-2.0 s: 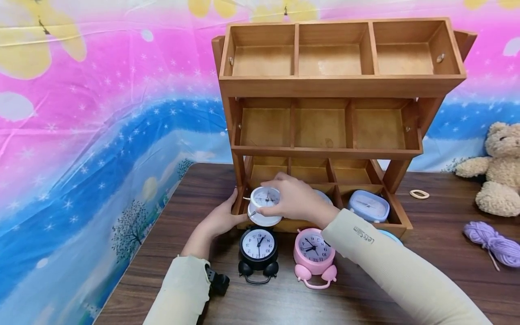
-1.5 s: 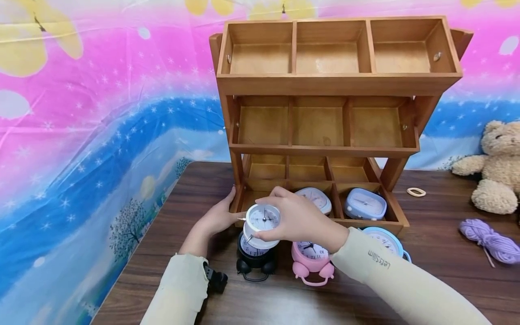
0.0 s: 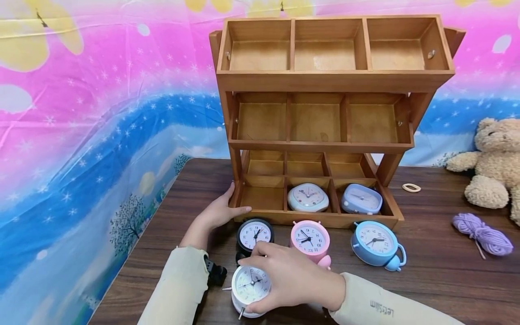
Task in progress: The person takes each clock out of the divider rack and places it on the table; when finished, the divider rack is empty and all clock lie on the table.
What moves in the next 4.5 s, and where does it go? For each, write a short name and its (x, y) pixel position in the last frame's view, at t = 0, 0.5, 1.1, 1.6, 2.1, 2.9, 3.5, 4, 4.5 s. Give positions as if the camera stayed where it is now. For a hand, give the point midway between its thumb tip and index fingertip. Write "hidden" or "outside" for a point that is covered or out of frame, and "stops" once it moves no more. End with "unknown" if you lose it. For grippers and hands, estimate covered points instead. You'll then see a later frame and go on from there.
right hand: (237, 280) (237, 280) (236, 282) (238, 269) (257, 212) (293, 186) (296, 191) (296, 195) (298, 195)

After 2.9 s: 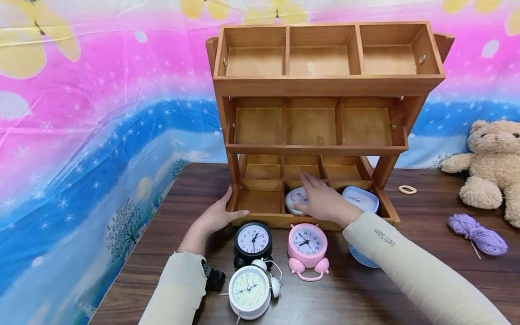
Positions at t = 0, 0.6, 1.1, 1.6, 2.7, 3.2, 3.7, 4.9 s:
pale blue and white rounded clock: (303, 200) (303, 199) (303, 199) (303, 200) (303, 199) (304, 195) (307, 203) (317, 288)
right hand: (290, 189) (293, 194) (294, 197) (295, 198) (294, 197) (294, 190) (298, 199) (304, 280)

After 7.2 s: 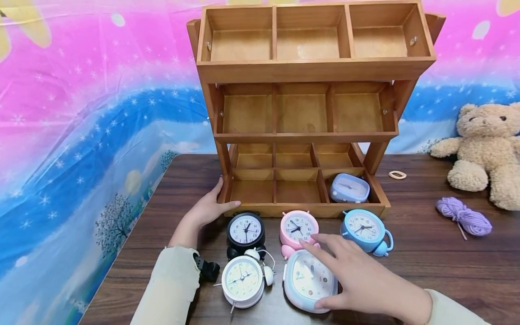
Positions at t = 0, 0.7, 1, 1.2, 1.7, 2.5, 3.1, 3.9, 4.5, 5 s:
periwinkle square clock: (349, 189) (349, 189) (349, 189) (349, 189) (347, 188) (347, 186) (346, 184) (348, 182) (352, 215) (358, 253)
right hand: (298, 267) (319, 194) (327, 184) (332, 180) (336, 181) (337, 187) (335, 185) (337, 178) (335, 211) (341, 248)

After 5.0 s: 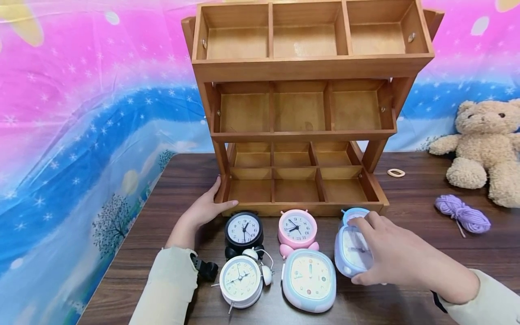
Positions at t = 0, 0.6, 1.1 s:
periwinkle square clock: (356, 253) (363, 268) hidden
right hand: (339, 247) (345, 264) unknown

